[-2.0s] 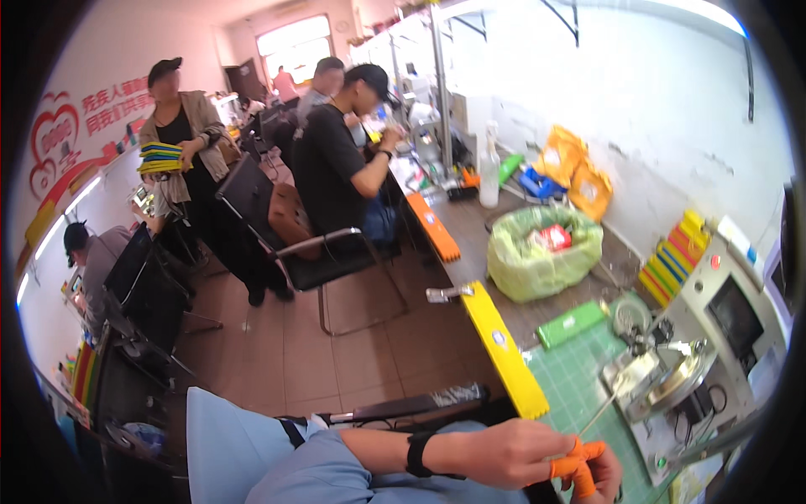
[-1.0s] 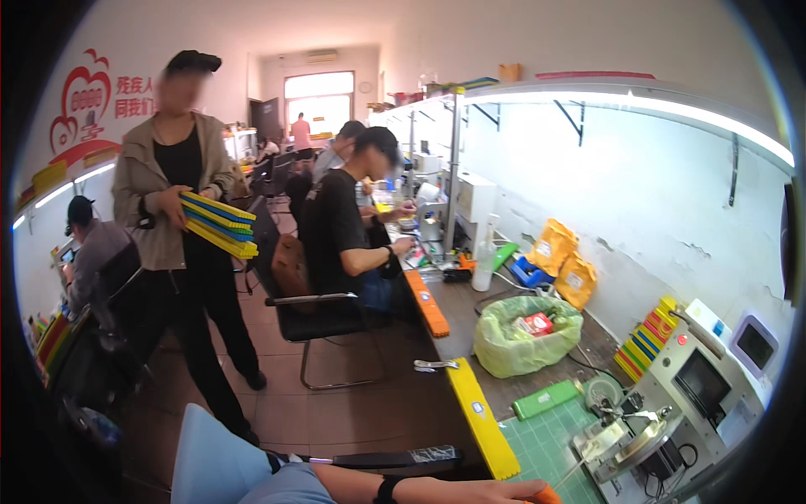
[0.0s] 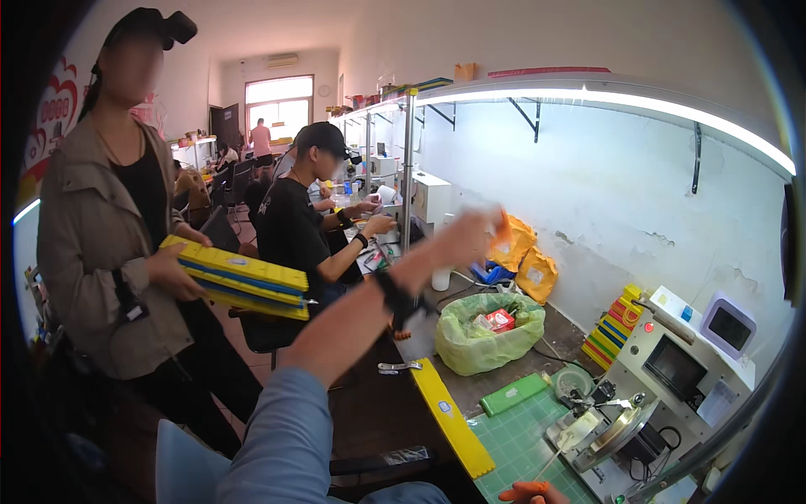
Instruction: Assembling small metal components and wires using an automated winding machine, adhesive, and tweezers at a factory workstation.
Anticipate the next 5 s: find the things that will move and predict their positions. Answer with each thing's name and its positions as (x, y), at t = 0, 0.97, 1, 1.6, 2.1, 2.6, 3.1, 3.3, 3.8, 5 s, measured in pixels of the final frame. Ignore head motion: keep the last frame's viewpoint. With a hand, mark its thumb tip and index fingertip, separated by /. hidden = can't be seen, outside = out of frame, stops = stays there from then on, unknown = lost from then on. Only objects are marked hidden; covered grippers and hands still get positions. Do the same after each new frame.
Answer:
left hand: (504, 242)/(499, 233) outside/(494, 497) outside/(493, 498) (482, 500)/(497, 485) (486, 496)/(496, 486) (360, 186)/(327, 179) (462, 396)/(470, 386) (483, 458)/(489, 456) (481, 495)/(502, 474) (277, 281)/(279, 269)
right hand: (532, 497)/(518, 486) outside/(507, 499) outside/(505, 500) outside/(504, 499) (499, 503)/(506, 496) (496, 503)/(501, 499) (508, 495)/(512, 493) (506, 501)/(513, 500) (486, 500)/(499, 498) outside

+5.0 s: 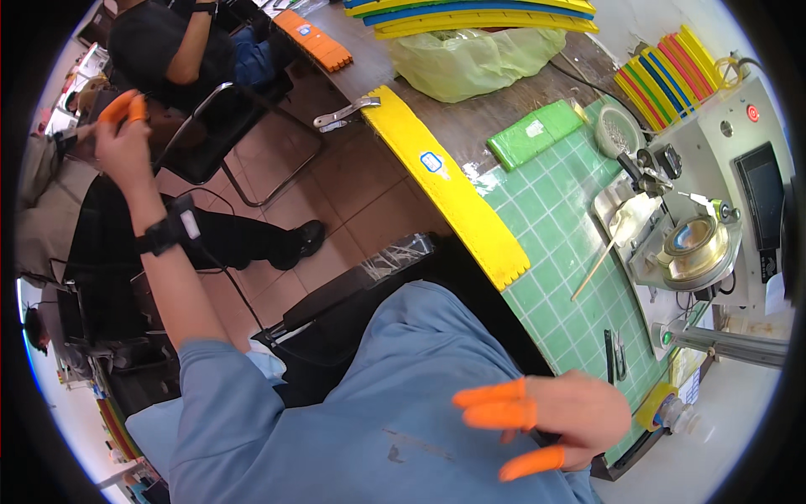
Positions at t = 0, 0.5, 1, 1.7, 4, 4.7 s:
stack of long yellow, blue and green trays: (472, 14) (472, 14) (472, 14) (472, 14) outside outside
left hand: (135, 108)/(130, 94) (379, 151)/(383, 142) (373, 140)/(374, 131) (375, 56)/outside (311, 96)/(190, 63) (302, 157)/(180, 83)
right hand: (501, 474)/(472, 412) (475, 315)/(493, 262) (477, 314)/(494, 265) (470, 310)/(488, 264) (526, 311)/(557, 257) (547, 332)/(595, 268)

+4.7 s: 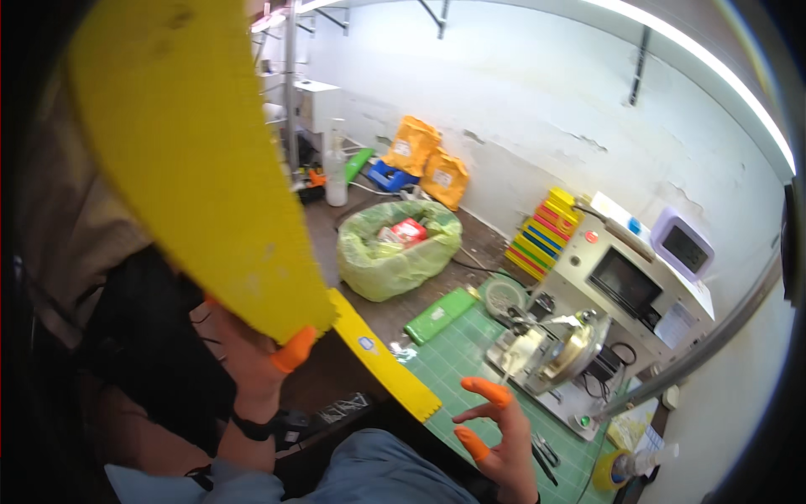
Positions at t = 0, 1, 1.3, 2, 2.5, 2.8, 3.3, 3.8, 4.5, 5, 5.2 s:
stack of long yellow, blue and green trays: (201, 164) (552, 400) (487, 401) (453, 394) (457, 387) (464, 349) (425, 356) (419, 368) (405, 385) (389, 389) (394, 389)
left hand: (307, 332)/(237, 266) (462, 469)/(487, 394) (460, 448)/(497, 398) (427, 406)/(483, 410) (416, 391)/(448, 378) (305, 345)/(332, 285) (298, 375)/(302, 290) (287, 393)/(299, 295) (223, 353)/(290, 321) (276, 355)/(298, 297) (297, 349)/(299, 303)
right hand: (455, 433)/(475, 387) (585, 395)/(555, 362) (584, 388)/(554, 352) (580, 387)/(552, 343) (571, 387)/(542, 340) (572, 394)/(545, 345) (565, 393)/(541, 339) (561, 406)/(540, 347) (537, 421)/(524, 361) unknown

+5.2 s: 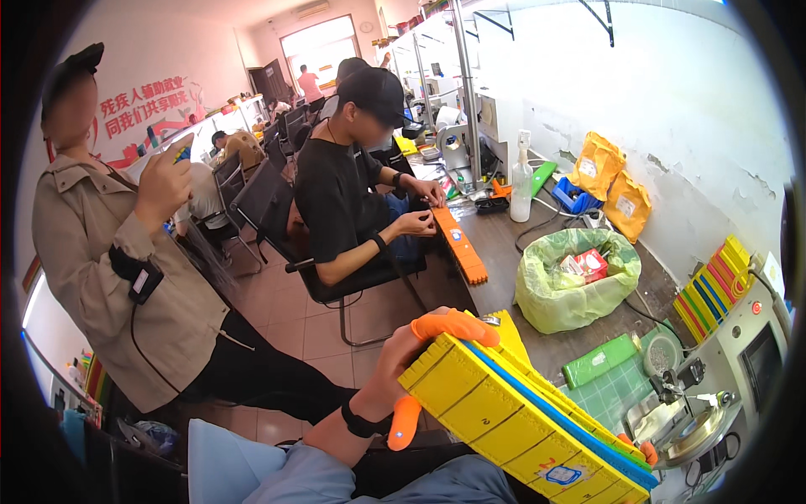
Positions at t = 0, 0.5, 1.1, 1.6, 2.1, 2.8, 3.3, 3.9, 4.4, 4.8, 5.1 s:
stack of long yellow, blue and green trays: (526, 425) (531, 425) (527, 419) (554, 426) (551, 429) (538, 476) (569, 460) (567, 448) (618, 373) (619, 186) (667, 200)
left hand: (457, 379)/(473, 332) (408, 385)/(480, 339) (382, 356)/(474, 321) (458, 459)/(521, 315) (463, 456)/(505, 334) (423, 461)/(509, 401) (483, 452)/(551, 336) (488, 430)/(530, 355) (394, 312)/(446, 273) (507, 202)/(526, 203) (586, 194)/(597, 201)
right hand: outside/(645, 440) (627, 500)/(643, 445) (625, 500)/(641, 456) (647, 490)/(645, 469) (637, 493)/(641, 465) outside/(674, 476) outside/(683, 467) unknown

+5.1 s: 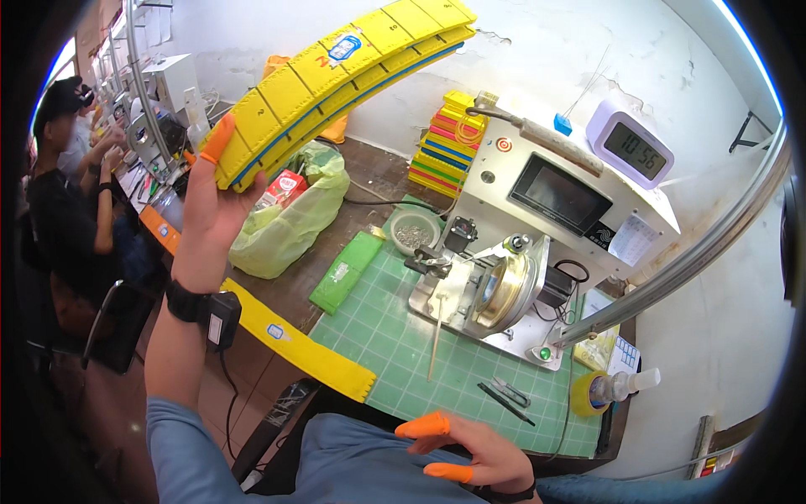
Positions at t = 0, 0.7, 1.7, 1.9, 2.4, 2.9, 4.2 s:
stack of long yellow, blue and green trays: (330, 83) (368, 154) (397, 141) (400, 140) (398, 146) (406, 143) (411, 159)
left hand: (222, 124)/(243, 124) (280, 117)/(289, 131) (338, 85)/(342, 99) (351, 86)/(349, 99) (338, 92)/(335, 107) (351, 89)/(347, 99) (373, 104)/(364, 119)
right hand: (426, 471)/(408, 429) (412, 456)/(395, 427) (419, 433)/(403, 414) (418, 434)/(403, 416) (425, 426)/(409, 409) stops

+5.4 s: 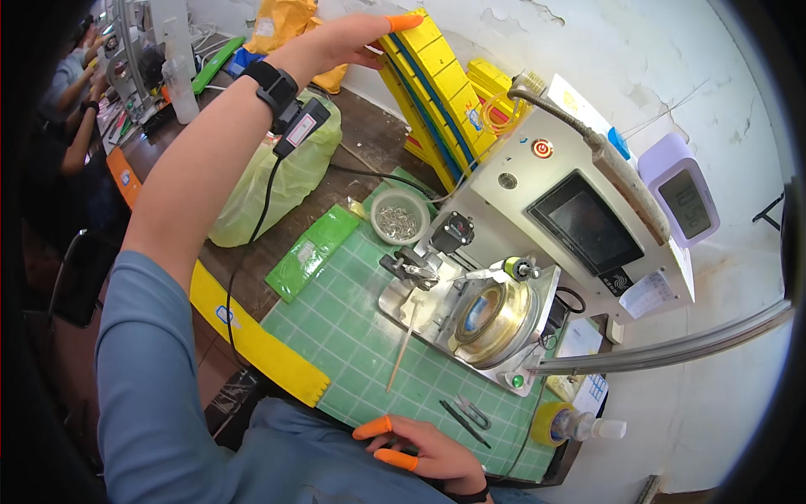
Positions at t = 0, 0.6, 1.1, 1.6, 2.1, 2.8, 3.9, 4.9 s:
stack of long yellow, blue and green trays: (436, 107) (442, 130) (449, 151) (452, 159) (437, 140) (446, 134) (453, 138) (437, 155)
left hand: (417, 23)/(406, 40) (432, 86)/(419, 100) (459, 128)/(450, 137) (468, 143)/(460, 146) (413, 90)/(405, 113) (400, 124)/(412, 116) (431, 155)/(431, 165) (379, 75)/(391, 68)

